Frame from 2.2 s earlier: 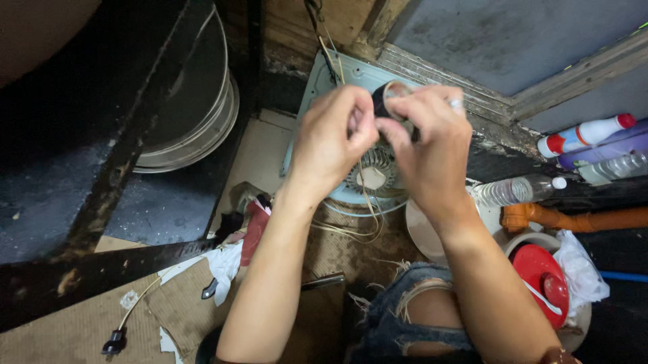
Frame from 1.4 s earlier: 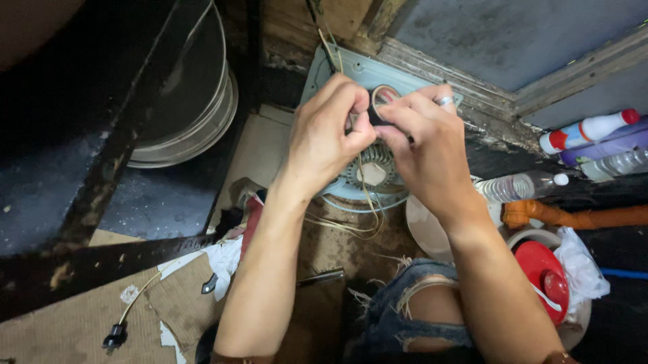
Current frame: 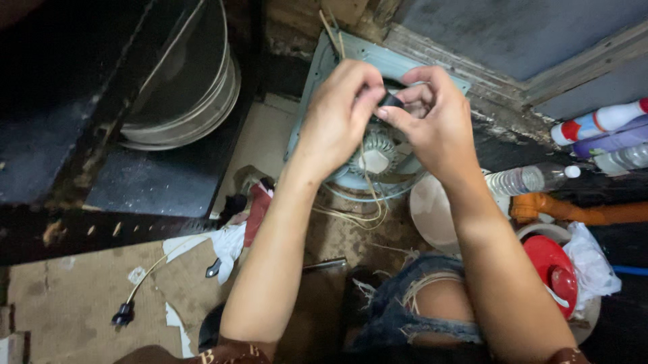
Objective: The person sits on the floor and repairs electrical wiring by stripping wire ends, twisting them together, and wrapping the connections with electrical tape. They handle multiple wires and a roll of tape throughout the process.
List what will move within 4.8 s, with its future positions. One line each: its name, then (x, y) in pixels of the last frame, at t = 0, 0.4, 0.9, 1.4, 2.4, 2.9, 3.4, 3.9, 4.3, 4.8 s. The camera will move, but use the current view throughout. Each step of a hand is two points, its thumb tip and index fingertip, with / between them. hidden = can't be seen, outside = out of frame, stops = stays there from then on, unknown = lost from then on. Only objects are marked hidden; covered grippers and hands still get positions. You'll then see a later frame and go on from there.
black electrical tape roll: (391, 101) (352, 123) (365, 121) (343, 131) (352, 118) (344, 137) (337, 138) (339, 152) (342, 155) (345, 159)
left hand: (380, 89)/(376, 83) (347, 85)/(344, 80) (362, 102)/(363, 96) (344, 81)/(339, 76) (338, 77)/(338, 70) (338, 67)/(333, 61) (308, 35)/(303, 36) (285, 26)/(283, 28) (388, 57)/(383, 37) (395, 108)/(390, 105)
right hand: (382, 111)/(402, 82) (362, 112)/(354, 101) (355, 119)/(355, 106) (341, 142)/(338, 111) (348, 113)/(363, 93) (343, 128)/(355, 95) (340, 135)/(354, 100) (347, 145)/(351, 112) (334, 140)/(344, 79) (364, 164)/(372, 134)

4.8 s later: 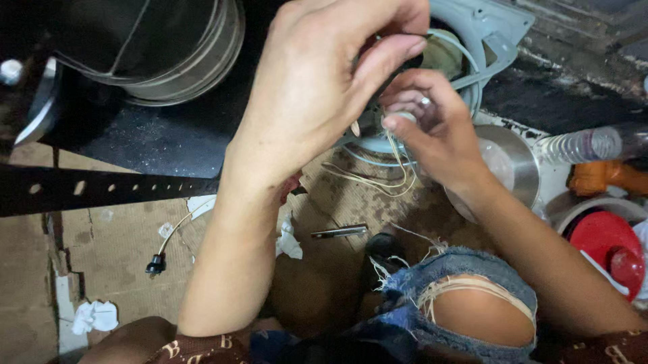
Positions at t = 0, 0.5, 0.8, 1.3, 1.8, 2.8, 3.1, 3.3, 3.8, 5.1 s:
black electrical tape roll: (361, 116) (365, 120) (392, 156) (410, 216) (405, 223) (406, 213) (404, 217) (404, 221) (414, 221) (424, 210)
metal utility knife: (339, 232) (339, 232) (339, 232) (339, 232) (344, 223) (353, 209) (344, 208) (343, 216) (359, 212) (384, 206)
left hand: (408, 41)/(400, 35) (419, 30)/(409, 17) (351, 22)/(344, 37) (349, 163)/(338, 152) (344, 222)/(347, 214) (346, 223)/(346, 225) (339, 221)/(345, 221) (337, 221)/(340, 218) (349, 226)/(341, 213) (374, 214)/(382, 199)
right hand: (384, 123)/(395, 86) (374, 128)/(366, 126) (403, 139)/(384, 131) (411, 200)/(391, 191) (410, 225)/(401, 206) (408, 212)/(404, 195) (407, 218)/(404, 199) (407, 224)/(406, 205) (418, 223)/(416, 204) (424, 214)/(424, 193)

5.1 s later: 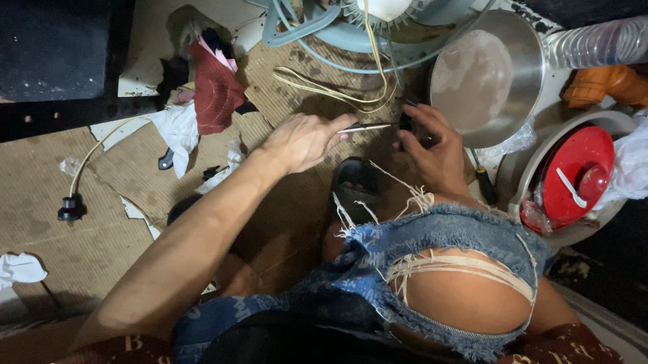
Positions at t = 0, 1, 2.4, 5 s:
black electrical tape roll: (403, 129) (378, 127) (365, 123) (321, 143)
metal utility knife: (356, 128) (304, 128) (261, 143) (261, 143)
cream power cord with black plug: (379, 61) (379, 61) (379, 61) outside
strip of black tape: hidden hidden (367, 93) outside
left hand: (343, 136)/(354, 117) (276, 145)/(295, 128) (368, 108)/(366, 102) unknown
right hand: (403, 134)/(405, 109) (379, 136)/(380, 101) (365, 132)/(373, 92) outside

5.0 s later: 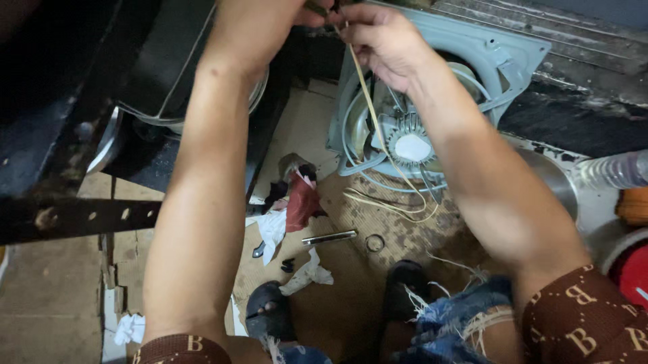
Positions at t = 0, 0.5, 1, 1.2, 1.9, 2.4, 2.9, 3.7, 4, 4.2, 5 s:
strip of black tape: (318, 9) (345, 12) (331, 25) (333, 19) (318, 37) (325, 23) (340, 12) (337, 26) stops
left hand: outside outside outside/(314, 6) (314, 2)/(306, 12) (304, 46)/(298, 65) (341, 35)/(329, 8) (340, 11)/(337, 12) (345, 11)/(333, 14) (340, 21)/(334, 20) (342, 18)/(334, 18) (348, 10)/(345, 8)
right hand: (347, 39)/(336, 23) (361, 1)/(327, 24) (345, 21)/(341, 21) (346, 19)/(342, 17) (350, 7)/(347, 5) (347, 18)/(342, 17) (358, 15)/(346, 12) (337, 29)/(335, 30) (332, 36)/(331, 36) (333, 44)/(346, 25) (341, 25)/(335, 16)

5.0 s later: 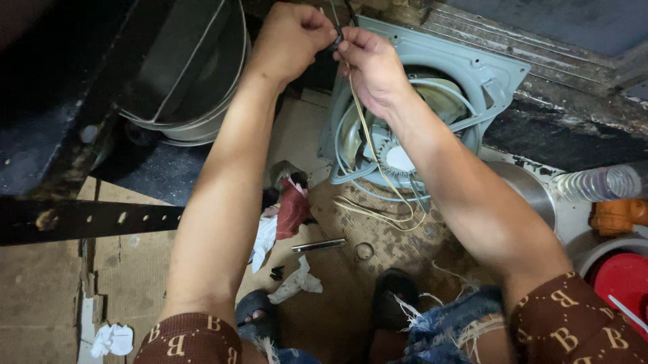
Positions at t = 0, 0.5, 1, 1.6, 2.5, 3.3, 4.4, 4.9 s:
cream power cord with black plug: (371, 146) (390, 157) (386, 145) (374, 143) (385, 147) (381, 154) (346, 152) (361, 144)
strip of black tape: (335, 39) (336, 31) (340, 33) (332, 29) (335, 27) (322, 6) (351, 8) (346, 26)
left hand: (344, 25)/(341, 24) (339, 23)/(337, 22) (347, 14)/(343, 9) (348, 12)/(336, 6) (337, 19)/(333, 4) outside (349, 12)/(344, 14) (341, 11)/(341, 15)
right hand: (337, 39)/(331, 31) (345, 36)/(347, 25) (346, 30)/(343, 29) (345, 32)/(341, 34) (340, 18)/(340, 22) (331, 24)/(339, 24) outside/(354, 9) (362, 4)/outside

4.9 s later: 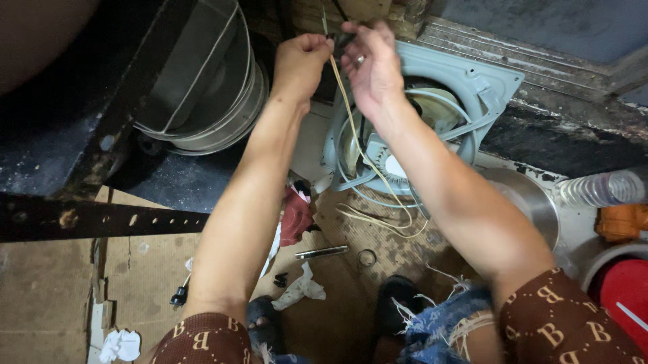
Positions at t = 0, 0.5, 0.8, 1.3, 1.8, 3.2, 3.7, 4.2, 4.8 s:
cream power cord with black plug: (361, 152) (365, 151) (378, 156) (380, 157) (385, 156) (384, 152) (387, 157) (400, 174) (398, 160)
strip of black tape: (344, 40) (358, 38) (378, 30) (332, 46) (320, 60) (336, 65) (338, 62) (345, 19) (321, 20)
left hand: (340, 27)/(340, 30) (343, 31)/(338, 28) (360, 46)/(346, 30) (345, 29)/(347, 28) (340, 46)/(341, 47) (340, 29)/(343, 27) (341, 17)/(347, 26) (355, 19)/(352, 21) (348, 12)/(334, 30)
right hand: (358, 20)/(365, 7) (355, 24)/(361, 17) (357, 25)/(354, 15) (356, 27)/(345, 26) (339, 31)/(337, 44) (335, 46)/(333, 45) (333, 47)/(333, 42) (341, 42)/(340, 33) (336, 57)/(330, 61)

